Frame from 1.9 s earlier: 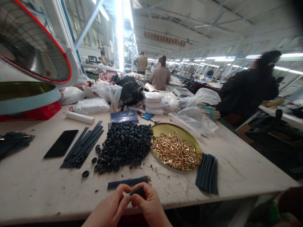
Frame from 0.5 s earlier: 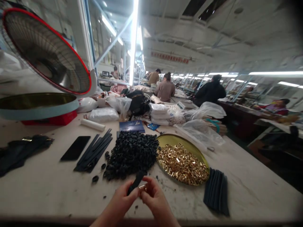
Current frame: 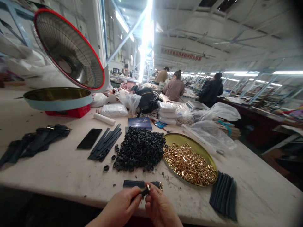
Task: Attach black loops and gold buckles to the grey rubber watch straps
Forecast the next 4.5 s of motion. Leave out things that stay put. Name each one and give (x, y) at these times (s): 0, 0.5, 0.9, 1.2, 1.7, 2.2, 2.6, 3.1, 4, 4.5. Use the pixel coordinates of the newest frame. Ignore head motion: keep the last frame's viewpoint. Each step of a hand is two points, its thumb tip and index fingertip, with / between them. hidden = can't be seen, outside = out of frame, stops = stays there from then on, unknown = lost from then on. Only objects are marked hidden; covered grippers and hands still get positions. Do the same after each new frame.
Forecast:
grey rubber watch strap: (143, 192) (147, 196) (145, 198) (146, 193) (142, 204) (140, 201) (134, 180) (136, 184) (144, 199) (142, 200)
gold buckle: (148, 188) (143, 196) (141, 198) (142, 193) (137, 202) (132, 203) hidden hidden (137, 198) (139, 195)
black rubber loop: hidden hidden hidden hidden hidden hidden hidden (140, 183) (142, 200) (143, 198)
left hand: (144, 195)/(146, 202) (146, 200)/(141, 209) (147, 199)/(144, 208) (147, 196)/(145, 203) (144, 205)/(139, 214) (137, 206)/(132, 211) (132, 183)/(132, 189) (135, 187)/(135, 193) (138, 202)/(139, 196) (141, 197)/(136, 198)
right hand: (150, 188)/(147, 184) (146, 195)/(145, 200) (148, 188)/(146, 197) (149, 184)/(147, 194) (142, 200)/(145, 208) (136, 204)/(136, 211) (146, 170)/(146, 170) (141, 182)/(140, 180) (151, 191)/(144, 198) (142, 196)/(140, 199)

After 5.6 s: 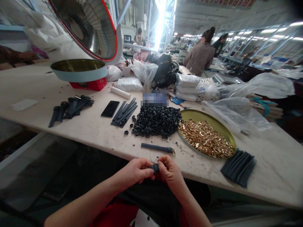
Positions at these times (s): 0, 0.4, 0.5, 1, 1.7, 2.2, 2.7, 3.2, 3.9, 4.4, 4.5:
grey watch strap with gold buckle: (158, 148) (158, 148) (158, 148) (158, 148) (135, 133) (82, 115) stops
grey rubber watch strap: (155, 168) (154, 165) (155, 166) (159, 163) (133, 133) hidden hidden hidden hidden hidden hidden
grey rubber watch strap: hidden hidden hidden hidden hidden hidden hidden (123, 125) (126, 137) (138, 151) (144, 154)
black rubber loop: hidden hidden hidden hidden hidden hidden hidden hidden (135, 136) (145, 149) (141, 155)
bunch of plain grey straps: (125, 113) (125, 113) (125, 113) (125, 113) (125, 113) (125, 114) (128, 120) stops
left hand: (156, 171)/(156, 171) (156, 168)/(157, 168) (157, 168)/(158, 168) (158, 165)/(163, 158) (130, 135)/(133, 131) (123, 110)/(122, 108) (127, 112)/(124, 113) (120, 126)/(121, 131) (122, 141)/(126, 145) (135, 154)/(134, 161) (140, 156)/(138, 163)
right hand: (157, 162)/(159, 163) (156, 165)/(156, 166) (157, 165)/(157, 167) (163, 161)/(158, 159) (164, 149)/(165, 143) unknown

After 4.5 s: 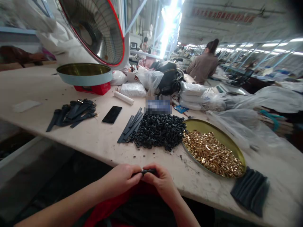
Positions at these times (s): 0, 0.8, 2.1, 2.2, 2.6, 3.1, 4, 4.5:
grey rubber watch strap: (147, 172) (167, 153) (158, 160) (157, 164) (161, 165) (162, 173) (160, 178) (160, 178)
gold buckle: hidden (188, 141) (166, 163) (166, 161) (157, 166) (156, 172) (154, 178) (153, 179)
left hand: (143, 174)/(140, 181) (163, 155)/(162, 161) (157, 163)/(155, 169) (155, 165)/(152, 173) (159, 172)/(157, 173) (158, 176)/(155, 183) (158, 182)/(152, 189) (158, 184)/(153, 190)
right hand: (147, 172)/(147, 168) (189, 144)/(189, 146) (167, 162)/(166, 162) (168, 161)/(167, 160) (161, 167)/(159, 166) (161, 174)/(160, 175) (157, 187)/(156, 181) (157, 187)/(157, 181)

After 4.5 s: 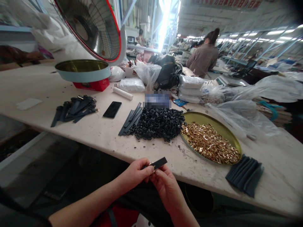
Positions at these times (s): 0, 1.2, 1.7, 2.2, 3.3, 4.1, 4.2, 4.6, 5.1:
grey rubber watch strap: (158, 163) (160, 147) (157, 156) (156, 158) (158, 166) (159, 174) (159, 172) (159, 163) (162, 157)
gold buckle: (151, 165) (154, 146) hidden hidden (169, 165) (168, 173) (169, 172) (169, 162) (170, 156)
black rubber loop: hidden (175, 132) (161, 156) (157, 159) hidden hidden hidden hidden hidden
left hand: (156, 168)/(151, 173) (160, 145)/(158, 149) (157, 159)/(155, 162) (151, 162)/(154, 154) (159, 166)/(161, 161) (158, 177)/(160, 179) (158, 173)/(161, 177) (157, 165)/(155, 170) (162, 156)/(158, 160)
right hand: (155, 171)/(154, 166) (174, 134)/(174, 134) (161, 156)/(162, 160) (167, 154)/(160, 163) (163, 161)/(160, 162) (162, 172)/(158, 173) (164, 169)/(159, 168) (164, 160)/(160, 158) (166, 153)/(161, 152)

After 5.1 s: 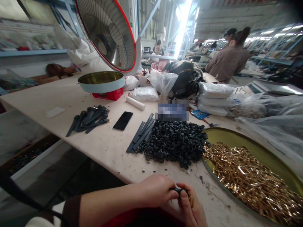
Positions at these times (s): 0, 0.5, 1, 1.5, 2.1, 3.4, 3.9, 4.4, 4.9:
grey rubber watch strap: (178, 190) (165, 182) (167, 184) (170, 187) stops
grey rubber watch strap: hidden (144, 123) (172, 195) (161, 190) (178, 191) (182, 182) (177, 184) (178, 184) (171, 174)
gold buckle: (189, 192) (190, 183) stops
gold buckle: hidden hidden hidden hidden hidden (217, 169) (216, 164) (185, 189) (176, 186)
black rubber loop: hidden hidden hidden (192, 167) (194, 192) hidden hidden hidden hidden
left hand: (178, 194)/(172, 198) (143, 124)/(143, 125) (170, 208)/(171, 212) (164, 190)/(170, 187) (173, 196)/(167, 207) (178, 182)/(175, 189) (173, 191)/(169, 200) (184, 194)/(179, 191) (176, 187)/(174, 190)
right hand: (184, 191)/(177, 185) (187, 182)/(185, 177) (187, 184)/(182, 180) (190, 166)/(190, 169) (197, 196)/(192, 182) (219, 170)/(218, 172) (220, 168)/(218, 170) (181, 194)/(183, 195) (177, 197)/(176, 192)

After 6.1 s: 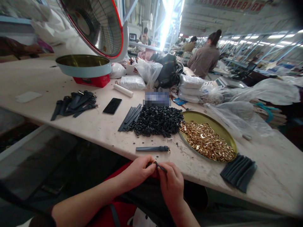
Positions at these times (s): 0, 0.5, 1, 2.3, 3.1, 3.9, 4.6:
grey rubber watch strap: (158, 166) (160, 156) (161, 136) (158, 158) (157, 154) (157, 171) (160, 147)
gold buckle: (156, 163) (154, 153) hidden hidden (158, 151) hidden hidden
black rubber loop: hidden hidden (166, 135) (159, 158) hidden hidden hidden
left hand: (157, 165)/(154, 171) (159, 157)/(158, 153) (159, 137)/(158, 141) (160, 161)/(156, 160) (160, 154)/(158, 155) (160, 173)/(159, 173) (160, 152)/(159, 149)
right hand: (160, 169)/(157, 167) (169, 149)/(160, 155) (168, 134)/(167, 137) (162, 153)/(164, 159) (159, 151)/(160, 154) (158, 171)/(161, 173) (163, 149)/(161, 146)

